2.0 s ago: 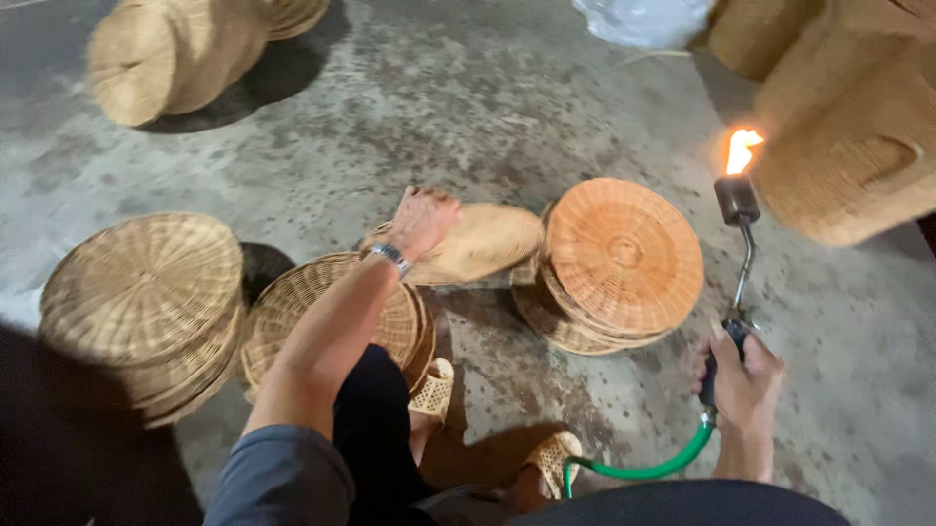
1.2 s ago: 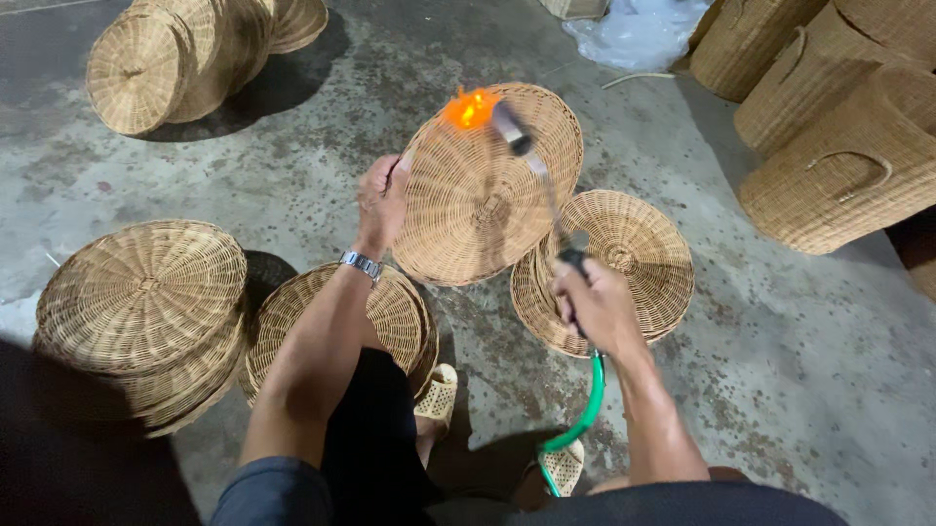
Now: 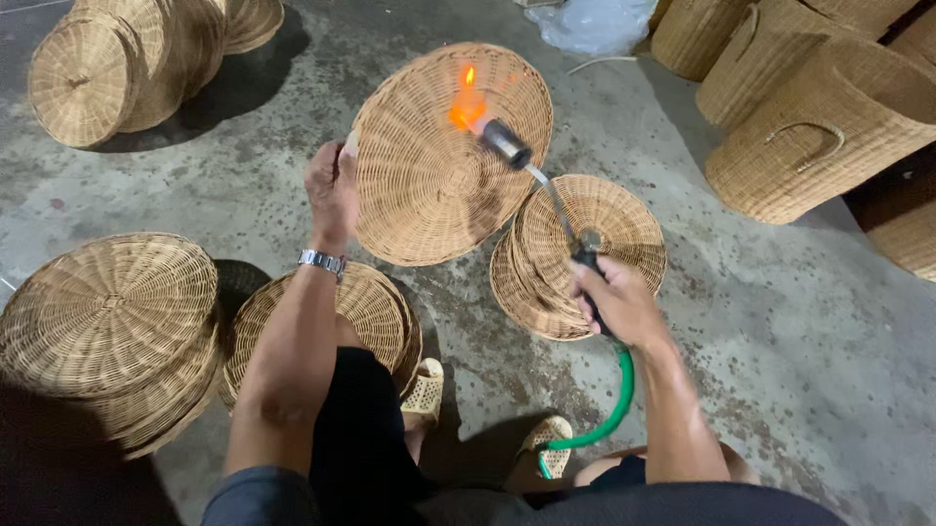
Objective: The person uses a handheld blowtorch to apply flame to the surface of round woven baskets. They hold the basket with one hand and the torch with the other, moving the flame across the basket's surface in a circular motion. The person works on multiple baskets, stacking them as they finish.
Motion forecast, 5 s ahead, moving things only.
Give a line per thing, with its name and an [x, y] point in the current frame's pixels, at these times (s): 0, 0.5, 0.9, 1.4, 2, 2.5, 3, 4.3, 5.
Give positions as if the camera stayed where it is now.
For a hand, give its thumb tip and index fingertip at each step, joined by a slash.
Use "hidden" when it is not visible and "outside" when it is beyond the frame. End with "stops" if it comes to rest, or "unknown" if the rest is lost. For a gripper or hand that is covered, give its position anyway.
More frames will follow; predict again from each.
blowtorch with green hose: [559, 209] [580, 212] [541, 180] [536, 171] [578, 232] [548, 226] [606, 218] [561, 274] [652, 176]
round woven basket lid: [452, 156] [452, 148] [455, 143] [456, 136] [442, 120] [441, 123] [435, 118] [400, 89] [453, 116]
left hand: [349, 148]/[353, 156] [338, 144]/[348, 144] [337, 147]/[348, 143] [333, 146]/[346, 141] [310, 137]/[328, 144] [312, 141]/[328, 141] [305, 144]/[322, 141] [279, 144]/[296, 140] [313, 149]/[326, 143]
right hand: [572, 270]/[574, 291] [580, 259]/[581, 283] [554, 244]/[558, 268] [543, 235]/[546, 258] [579, 283]/[575, 306] [556, 279]/[557, 301] [605, 266]/[598, 288] [569, 330]/[566, 352] [611, 225]/[617, 225]

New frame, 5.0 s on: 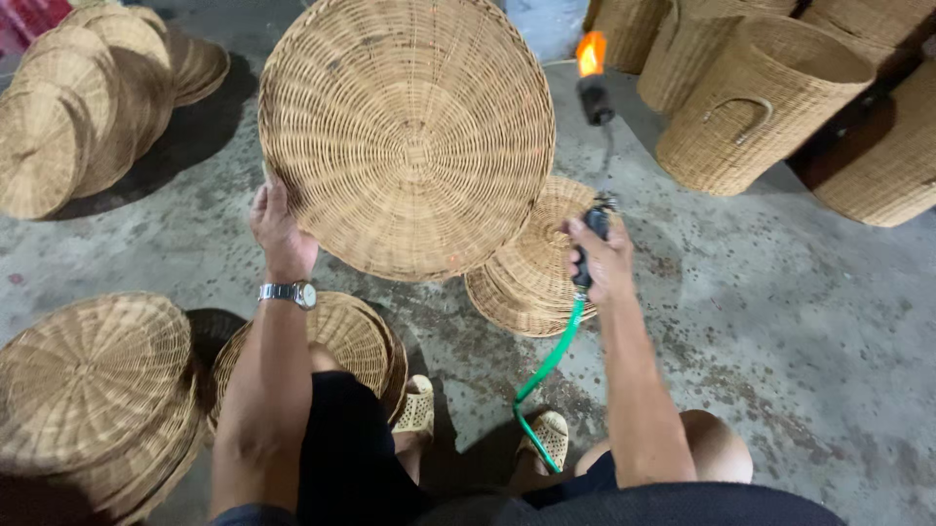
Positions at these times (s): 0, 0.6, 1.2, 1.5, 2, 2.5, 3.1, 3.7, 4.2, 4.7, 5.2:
blowtorch with green hose: [605, 172] [628, 140] [569, 157] [611, 180] [526, 241] [507, 277] [489, 281] [536, 251] [547, 262] [569, 243] [581, 247]
round woven basket lid: [408, 137] [439, 174] [494, 286] [446, 259] [435, 207] [397, 141] [387, 133] [392, 137] [393, 143] [404, 160] [411, 180]
left hand: [273, 186]/[286, 179] [281, 189]/[274, 169] [451, 247]/[440, 238] [396, 213]/[393, 219] [362, 190]/[360, 197] [302, 172]/[309, 171] [278, 172]/[286, 167] [274, 174]/[283, 168] [271, 172]/[279, 165] [286, 174]/[292, 169] [303, 181]/[309, 177]
right hand: [574, 224]/[580, 223] [571, 201]/[589, 196] [556, 238]/[576, 216] [608, 225]/[605, 248] [541, 291]/[549, 318] [525, 324]/[536, 348] [515, 329]/[523, 347] [552, 297]/[554, 320] [563, 304]/[566, 326] [587, 289]/[589, 312] [591, 281]/[592, 306]

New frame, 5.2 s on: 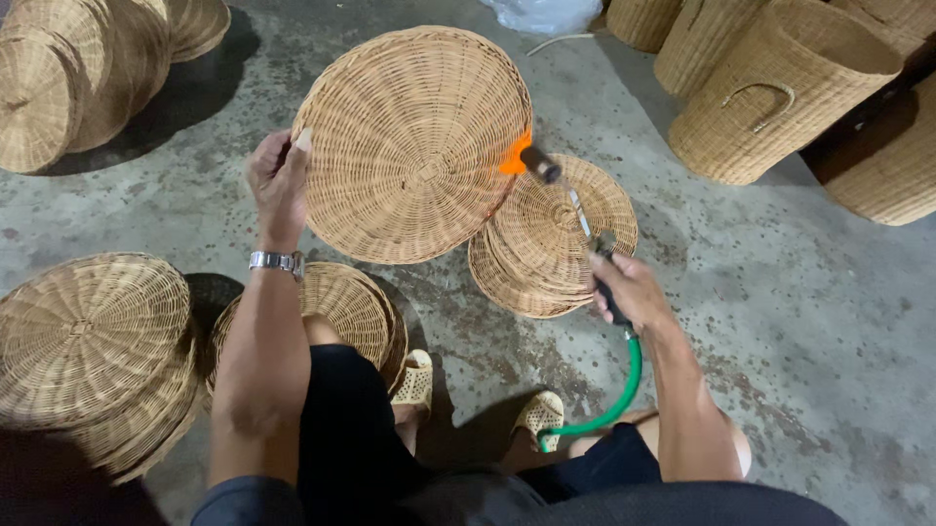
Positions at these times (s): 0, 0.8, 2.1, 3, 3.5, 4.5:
blowtorch with green hose: [584, 224] [576, 226] [553, 228] [765, 243] [718, 238] [605, 217]
round woven basket lid: [414, 146] [420, 176] [432, 128] [565, 217] stops
round woven basket lid: [301, 338] [301, 338] [301, 338] [301, 338] [301, 338] [295, 365]
left hand: [301, 144]/[308, 140] [334, 149]/[331, 150] [338, 141]/[347, 135] [528, 277]/[542, 252] [319, 290]/[311, 277] [252, 414]/[241, 427]
right hand: [591, 258]/[591, 283] [581, 261]/[588, 289] [562, 272]/[564, 296] [739, 281]/[727, 305] [691, 280]/[696, 296] [597, 264]/[603, 276]

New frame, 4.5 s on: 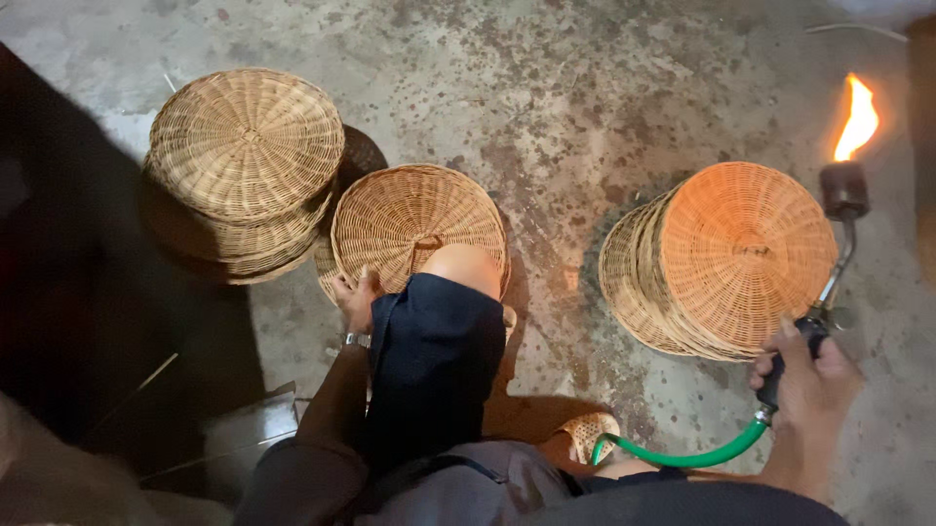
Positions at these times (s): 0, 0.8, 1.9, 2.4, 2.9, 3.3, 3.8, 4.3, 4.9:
blowtorch with green hose: [834, 281] [688, 236] [722, 244] [697, 251] [729, 271] [722, 279] [773, 254] [808, 224] [808, 193]
round woven basket lid: [418, 245] [649, 60] [722, 73] [678, 51] [656, 25] [651, 21] [668, 56] [678, 71] [677, 94]
left hand: [366, 265]/[353, 270] [523, 32]/[510, 57] [572, 42]/[565, 60] [522, 30]/[515, 51] [501, 23]/[507, 27] [499, 19]/[505, 23] [520, 24]/[520, 42] [535, 35]/[533, 53] [547, 42]/[547, 54]
right hand: [783, 323]/[781, 339] [672, 296]/[667, 318] [703, 309]/[689, 331] [683, 317]/[672, 336] [710, 335]/[696, 357] [710, 343]/[697, 364] [749, 304]/[734, 329] [781, 278]/[765, 307] [786, 258]/[776, 293]

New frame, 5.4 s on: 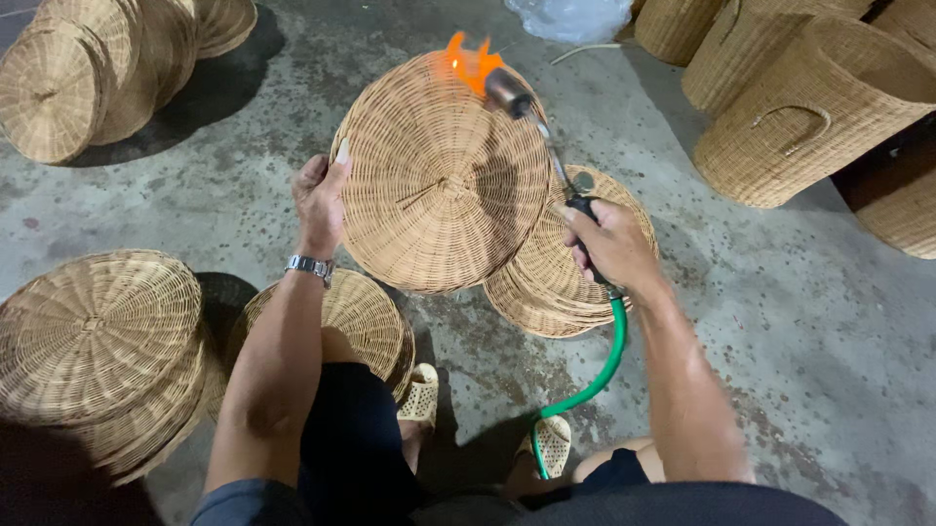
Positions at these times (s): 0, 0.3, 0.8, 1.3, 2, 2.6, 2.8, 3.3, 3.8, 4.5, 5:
blowtorch with green hose: [557, 165] [517, 194] [570, 188] [566, 244] [563, 219] [543, 278] [581, 217] [640, 165] [640, 137] [602, 164] [502, 261]
round woven basket lid: [442, 172] [444, 173] [440, 162] [433, 145] [422, 134] [387, 103] [410, 120] [456, 152] [497, 220] [475, 246] [448, 141]
left hand: [341, 158]/[342, 178] [345, 157]/[335, 182] [340, 153]/[342, 165] [325, 153]/[333, 162] [316, 153]/[324, 160] [281, 146]/[289, 145] [297, 147]/[308, 152] [321, 158]/[331, 152] [384, 168]/[341, 130] [422, 194]/[428, 204] [346, 151]/[359, 158]
right hand: [562, 210]/[571, 237] [538, 248]/[548, 271] [571, 237]/[577, 263] [569, 289]/[570, 314] [559, 264]/[559, 289] [559, 326]/[558, 345] [578, 268]/[578, 291] [594, 219]/[604, 222] [589, 214]/[620, 198] [586, 225]/[593, 246] [523, 304]/[534, 328]

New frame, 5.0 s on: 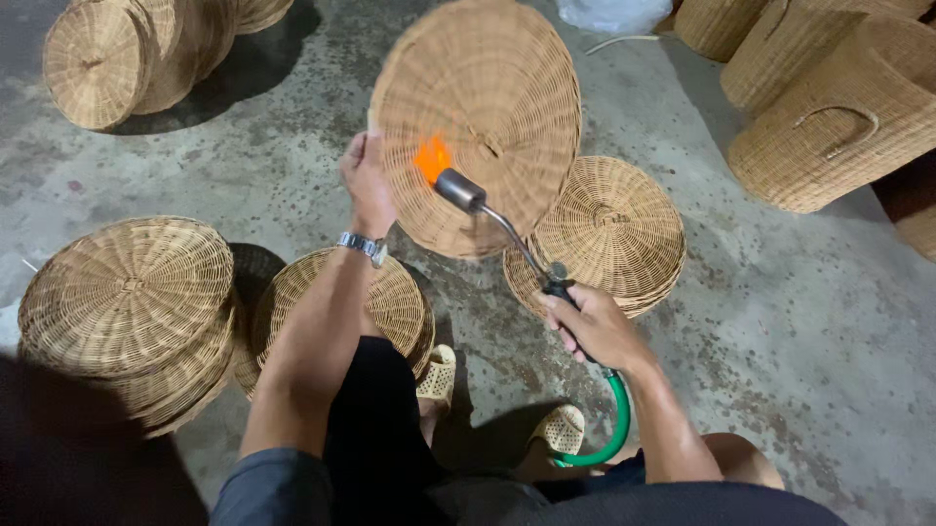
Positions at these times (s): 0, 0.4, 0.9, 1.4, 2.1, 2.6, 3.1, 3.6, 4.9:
blowtorch with green hose: [525, 251] [549, 259] [561, 197] [594, 138] [574, 148] [615, 228] [636, 191] [579, 280] [641, 212]
round woven basket lid: [477, 129] [434, 99] [447, 103] [454, 114] [461, 119] [443, 109] [434, 98] [418, 82] [445, 123]
left hand: [374, 134]/[387, 141] [323, 130]/[341, 131] [331, 131]/[349, 135] [335, 131]/[351, 135] [339, 131]/[356, 133] [315, 127]/[332, 136] [306, 126]/[323, 120] [294, 128]/[312, 116] [322, 130]/[334, 131]
right hand: [545, 296]/[554, 321] [560, 315]/[564, 340] [574, 250]/[581, 279] [590, 190]/[597, 219] [575, 212]/[585, 239] [612, 271]/[617, 301] [634, 243]/[633, 273] [595, 336]/[594, 360] [650, 250]/[644, 270]

